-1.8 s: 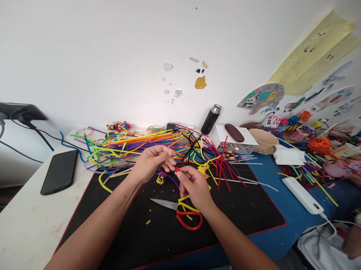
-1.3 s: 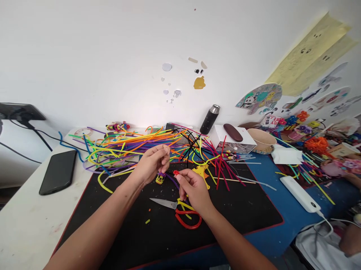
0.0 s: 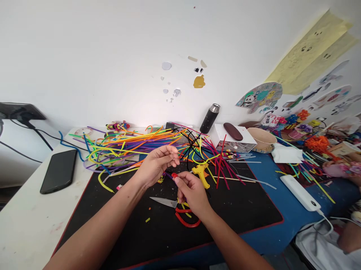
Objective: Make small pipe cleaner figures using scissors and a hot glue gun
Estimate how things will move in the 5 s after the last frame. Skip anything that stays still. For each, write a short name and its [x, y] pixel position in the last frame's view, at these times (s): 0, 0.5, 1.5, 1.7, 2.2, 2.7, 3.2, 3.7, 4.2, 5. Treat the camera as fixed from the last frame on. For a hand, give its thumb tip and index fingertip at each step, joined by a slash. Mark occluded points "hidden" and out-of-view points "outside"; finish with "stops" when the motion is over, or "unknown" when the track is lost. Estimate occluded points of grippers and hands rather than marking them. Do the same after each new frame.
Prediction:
small red pipe cleaner piece: [174, 175] [176, 174] [175, 177] [175, 178] [174, 180] [174, 179] [166, 187] stops
left hand: [179, 155]/[177, 153] [176, 156]/[177, 152] [179, 154]/[180, 152] [180, 154]/[182, 153] [178, 151]/[178, 154] [180, 160]/[179, 156] [177, 158]/[177, 155] [178, 159]/[177, 156] [181, 164]/[182, 160] [167, 175]/[168, 175]
right hand: [175, 176]/[175, 182] [176, 176]/[176, 181] [176, 178]/[176, 185] [175, 179]/[175, 185] [175, 180]/[174, 186] [175, 180]/[175, 184] [170, 188]/[169, 188] [181, 167]/[179, 168] [179, 166]/[180, 168] [178, 168]/[184, 178]

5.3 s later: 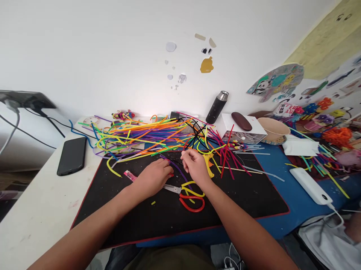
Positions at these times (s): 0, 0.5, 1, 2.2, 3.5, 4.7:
small red pipe cleaner piece: [172, 175] [175, 160] [177, 143] [182, 149] stops
left hand: [169, 174]/[170, 177] [173, 172]/[173, 174] [178, 143]/[173, 144] [184, 150]/[179, 150] stops
right hand: [181, 151]/[183, 160] [182, 158]/[181, 160] [182, 144]/[180, 149] [181, 150]/[181, 155] stops

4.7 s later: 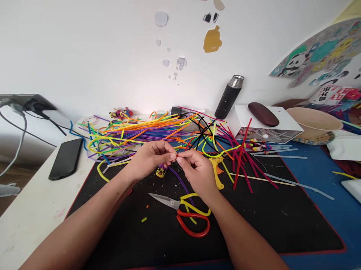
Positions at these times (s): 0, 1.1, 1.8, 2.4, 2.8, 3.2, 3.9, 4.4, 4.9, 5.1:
left hand: [181, 158]/[174, 157] [182, 160]/[175, 159] [180, 159]/[179, 157] [178, 157]/[178, 159] [181, 155]/[173, 162] [181, 157]/[171, 164] [185, 155]/[176, 163] stops
right hand: [179, 157]/[177, 161] [177, 160]/[177, 163] [181, 155]/[185, 159] [182, 155]/[185, 158] [181, 157]/[182, 158] [179, 159]/[177, 155] [183, 156]/[184, 158] [183, 153]/[181, 155] [184, 152]/[184, 158] [183, 152]/[184, 158]

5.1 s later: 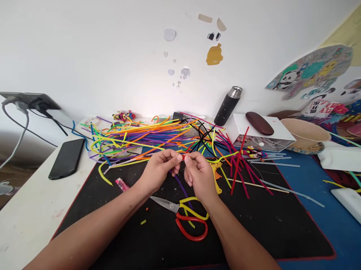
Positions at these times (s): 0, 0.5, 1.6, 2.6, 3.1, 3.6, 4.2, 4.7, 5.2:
left hand: [186, 157]/[179, 164] [187, 159]/[179, 165] [180, 154]/[177, 157] [182, 158]/[176, 162] [181, 157]/[176, 161] [180, 157]/[175, 161] [182, 159]/[175, 163] stops
right hand: [185, 156]/[185, 162] [186, 155]/[186, 160] [185, 158]/[184, 157] [189, 155]/[183, 155] [188, 155]/[181, 158] [182, 162]/[180, 157] [183, 162]/[181, 160] [185, 162]/[182, 162] [185, 162]/[182, 163]

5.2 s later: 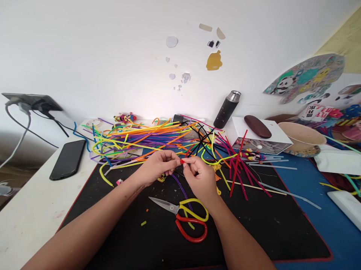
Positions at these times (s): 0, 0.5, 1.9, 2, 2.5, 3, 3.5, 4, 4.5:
left hand: [185, 164]/[178, 166] [183, 160]/[177, 164] [182, 159]/[175, 163] [180, 157]/[174, 161] [182, 161]/[175, 163] [182, 160]/[175, 162] [184, 161]/[177, 164] [179, 155]/[174, 161] [185, 164]/[179, 166]

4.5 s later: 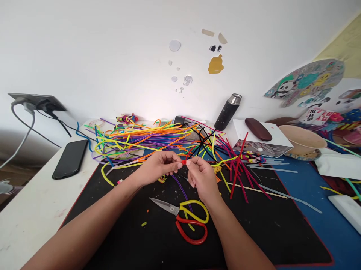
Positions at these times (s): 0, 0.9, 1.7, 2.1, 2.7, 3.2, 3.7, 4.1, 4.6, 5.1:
small red pipe cleaner piece: [184, 162] [184, 162] [182, 166] [181, 164] [182, 165] [174, 156] [171, 153] [173, 155] [174, 158] hidden
yellow hot glue gun: [217, 173] [217, 173] [217, 173] [217, 173] [217, 173] [217, 173] [210, 180] [211, 176] [217, 182] [225, 174]
left hand: [187, 165]/[180, 167] [188, 167]/[182, 168] [184, 168]/[181, 164] [183, 168]/[183, 163] [184, 169]/[183, 164] [177, 158]/[176, 153] [173, 154]/[171, 150] [175, 156]/[173, 153] [176, 158]/[174, 154] [213, 151]/[208, 147]
right hand: [187, 159]/[188, 167] [187, 158]/[189, 167] [182, 162]/[185, 170] [185, 160]/[184, 167] [183, 162]/[184, 168] [185, 160]/[185, 167] [212, 178]/[214, 173] [211, 185]/[212, 174] [217, 183]/[219, 176] [227, 176]/[227, 172]

